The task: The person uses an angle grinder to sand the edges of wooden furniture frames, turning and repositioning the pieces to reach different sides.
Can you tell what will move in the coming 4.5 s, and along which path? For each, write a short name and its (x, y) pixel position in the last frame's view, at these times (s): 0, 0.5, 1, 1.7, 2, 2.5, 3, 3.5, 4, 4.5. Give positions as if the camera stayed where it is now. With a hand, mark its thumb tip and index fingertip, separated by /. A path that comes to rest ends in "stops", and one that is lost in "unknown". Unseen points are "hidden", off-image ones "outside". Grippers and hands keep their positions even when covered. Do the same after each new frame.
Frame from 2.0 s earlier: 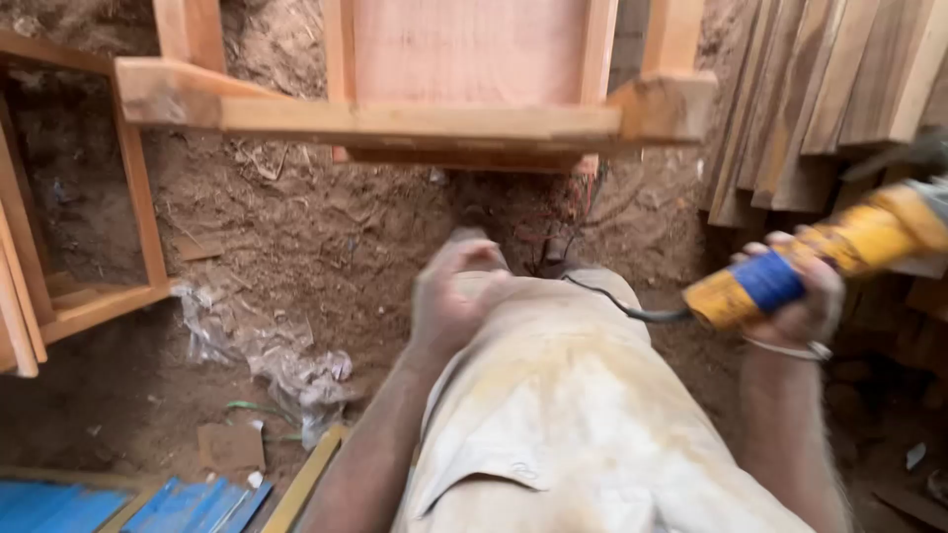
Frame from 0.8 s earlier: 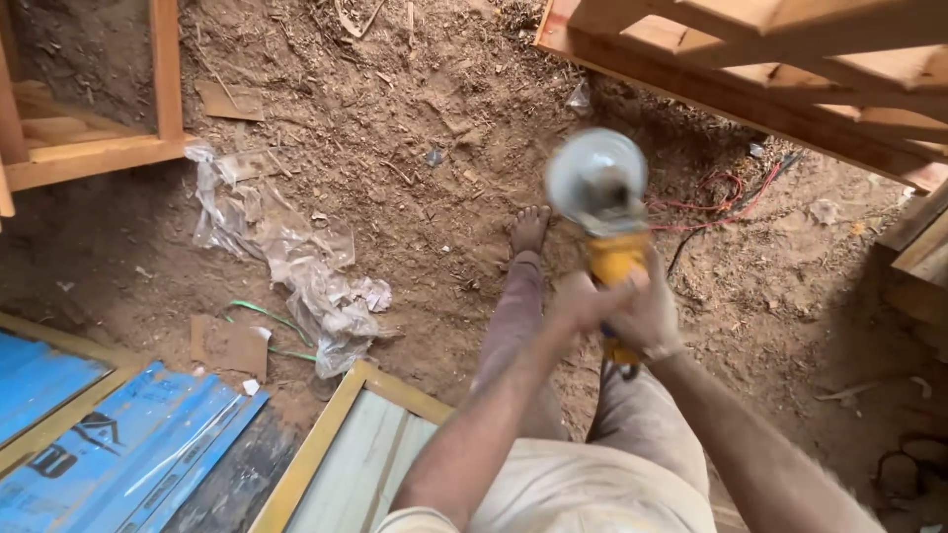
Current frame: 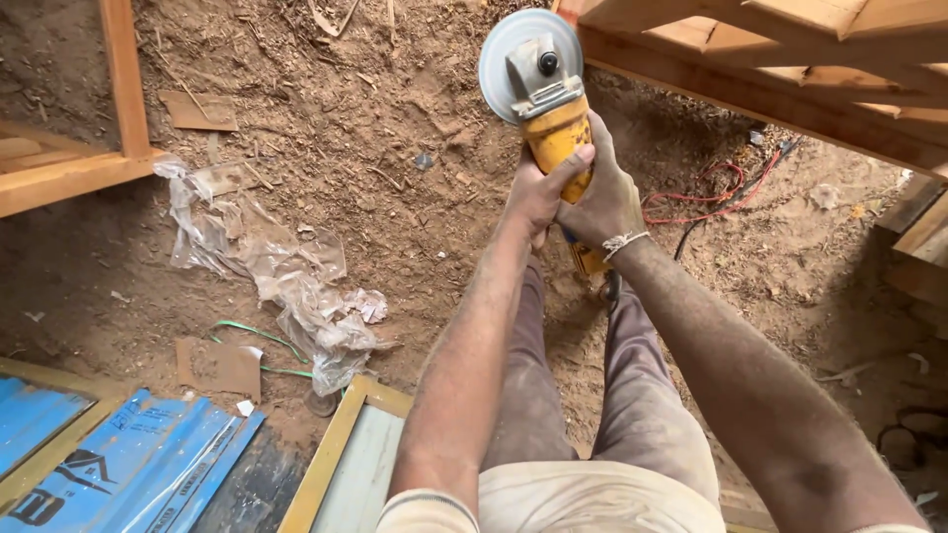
yellow angle grinder: (555, 136) (552, 161) (576, 159) (559, 145) (561, 153) (566, 153) (587, 160) (673, 202) (786, 237) (857, 265)
left hand: (587, 153)/(565, 126) (579, 182)/(555, 154) (603, 179)/(575, 156) (586, 174)/(566, 145) (590, 173)/(570, 153) (597, 178)/(570, 152) (619, 185)/(591, 157) (698, 226)/(661, 194) (816, 265)/(784, 230) (893, 296)/(852, 254)
right hand: (541, 195)/(593, 109) (540, 217)/(585, 136) (564, 216)/(607, 134) (546, 205)/(590, 127) (550, 208)/(592, 132) (552, 206)/(599, 133) (578, 220)/(627, 139) (653, 254)/(719, 182) (759, 285)/(831, 224) (835, 300)/(905, 254)

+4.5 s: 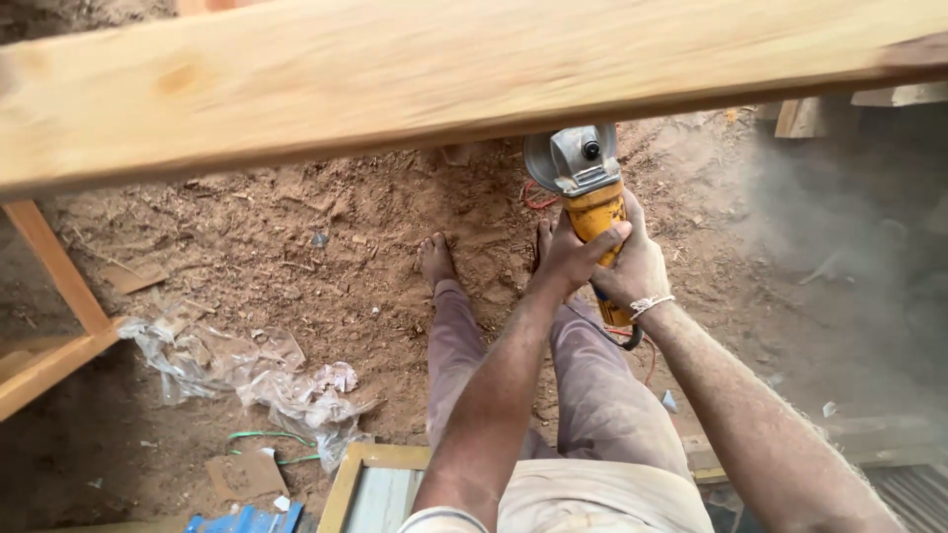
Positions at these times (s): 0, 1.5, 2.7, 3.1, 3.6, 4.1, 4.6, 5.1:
yellow angle grinder: (594, 210) (444, 215) (214, 318) (250, 305) (277, 260) (306, 236) (309, 237) (336, 244)
left hand: (625, 228)/(603, 197) (466, 231)/(454, 205) (229, 320)/(246, 295) (253, 314)/(277, 295) (276, 269)/(287, 245) (308, 240)/(319, 218) (311, 242)/(323, 218) (346, 255)/(353, 233)
right hand: (586, 250)/(623, 185) (458, 266)/(469, 189) (213, 358)/(200, 286) (260, 350)/(257, 276) (285, 311)/(295, 236) (315, 283)/(325, 208) (319, 286)/(334, 211) (330, 296)/(348, 235)

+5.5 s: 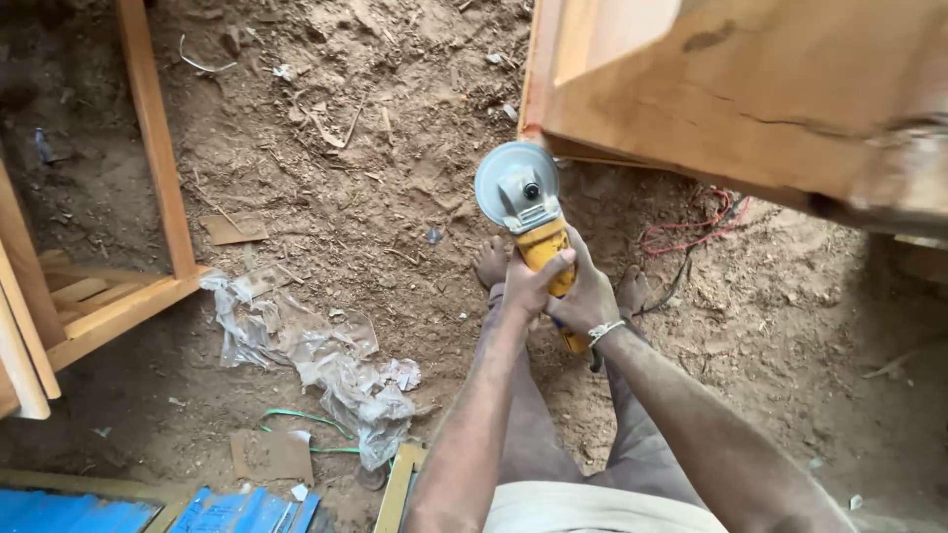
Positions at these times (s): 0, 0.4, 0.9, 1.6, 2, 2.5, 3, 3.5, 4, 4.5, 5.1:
yellow angle grinder: (542, 244) (627, 259) (718, 261) (828, 280) (905, 291) (814, 279) (644, 255) (856, 280) (908, 287) (910, 294) (749, 270)
left hand: (570, 256)/(557, 235) (658, 264)/(637, 243) (752, 279)/(736, 259) (871, 301)/(851, 278) (944, 317)/(911, 289) (858, 304)/(840, 275) (675, 269)/(657, 247) (895, 304)/(874, 281) (942, 316)/(908, 280) outside/(920, 287) (791, 286)/(772, 264)
right hand: (540, 294)/(573, 225) (612, 301)/(655, 241) (695, 310)/(748, 248) (801, 322)/(855, 271) (871, 325)/(931, 289) (791, 315)/(845, 270) (644, 306)/(677, 235) (829, 319)/(884, 275) (880, 315)/(930, 282) (878, 327)/(929, 290) (736, 314)/(783, 255)

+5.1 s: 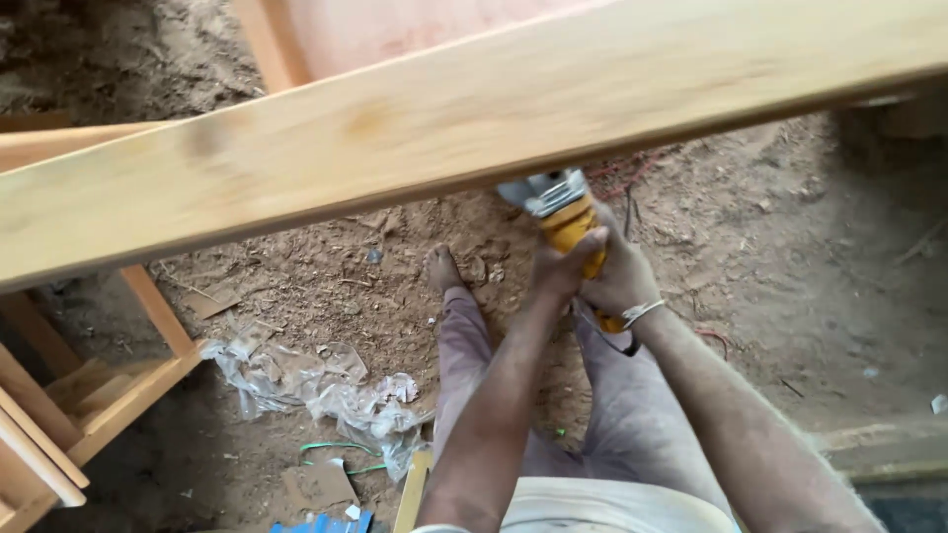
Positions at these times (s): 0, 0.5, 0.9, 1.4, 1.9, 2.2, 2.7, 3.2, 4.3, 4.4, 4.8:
yellow angle grinder: (569, 225) (673, 213) (688, 209) (438, 241) (355, 261) (448, 251) (367, 262) (399, 258) (285, 221) (288, 227) (302, 233)
left hand: (600, 233)/(589, 212) (710, 229)/(696, 195) (726, 225)/(711, 192) (459, 250)/(453, 226) (368, 268)/(377, 245) (461, 265)/(466, 238) (380, 272)/(386, 248) (414, 271)/(419, 243) (299, 231)/(313, 209) (302, 235)/(314, 213) (316, 242)/(322, 220)
right hand: (579, 272)/(601, 198) (662, 261)/(704, 198) (664, 249)/(715, 185) (454, 290)/(459, 215) (366, 308)/(368, 235) (449, 299)/(466, 234) (377, 305)/(387, 240) (395, 307)/(406, 242) (293, 268)/(311, 197) (294, 277)/(308, 203) (310, 277)/(316, 208)

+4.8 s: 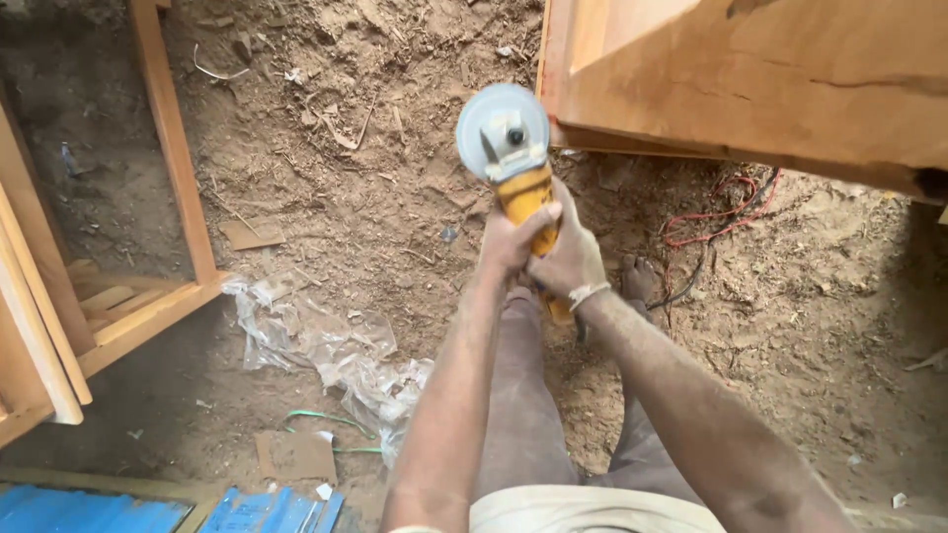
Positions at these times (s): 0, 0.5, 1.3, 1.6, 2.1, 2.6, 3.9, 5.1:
yellow angle grinder: (526, 195) (528, 197) (545, 240) (588, 237) (613, 241) (565, 232) (744, 254) (946, 276)
left hand: (555, 209)/(534, 188) (561, 212)/(541, 190) (575, 253)/(559, 226) (617, 251)/(602, 231) (646, 257)/(627, 236) (596, 243)/(578, 222) (802, 278)/(769, 252) outside
right hand: (520, 243)/(556, 175) (519, 250)/(558, 180) (536, 283)/(574, 212) (576, 290)/(614, 221) (602, 289)/(647, 224) (562, 282)/(599, 211) (717, 301)/(765, 248) (904, 311)/outside

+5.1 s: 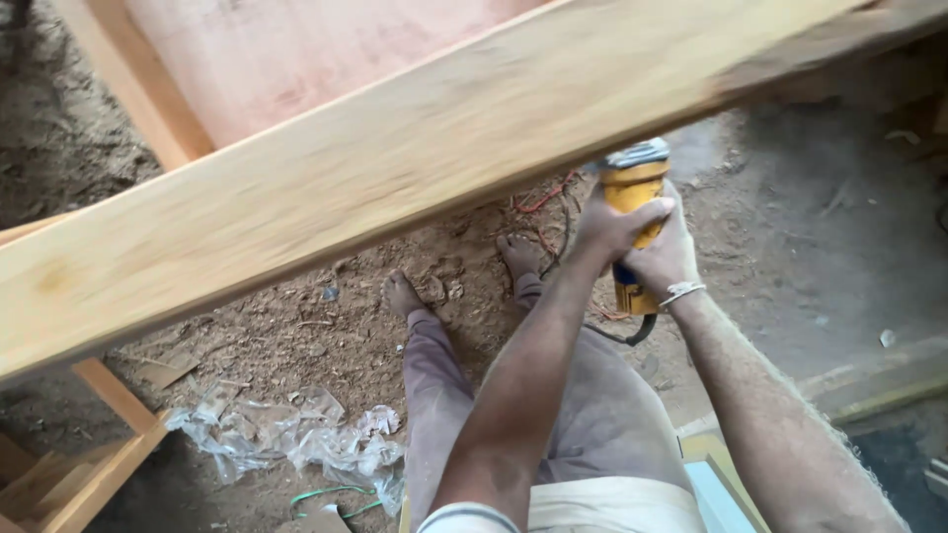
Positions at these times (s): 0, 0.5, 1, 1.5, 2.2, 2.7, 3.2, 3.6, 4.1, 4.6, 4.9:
yellow angle grinder: (633, 187) (601, 197) (467, 242) (655, 182) (322, 291) (308, 358) (306, 283) (308, 276) (327, 262) (330, 256) (330, 247)
left hand: (669, 201)/(648, 178) (639, 211)/(619, 186) (500, 244)/(492, 228) (692, 202)/(664, 174) (343, 292)/(337, 267) (339, 355)/(326, 329) (334, 294)/(328, 263) (340, 289)/(322, 263) (359, 277)/(337, 249) (358, 276)/(340, 241) (365, 260)/(348, 228)
right hand: (610, 237)/(655, 176) (598, 240)/(633, 173) (483, 287)/(482, 210) (631, 233)/(671, 176) (341, 342)/(329, 268) (312, 401)/(284, 335) (340, 311)/(307, 271) (338, 297)/(305, 271) (352, 276)/(328, 251) (359, 262)/(332, 245) (354, 258)/(327, 240)

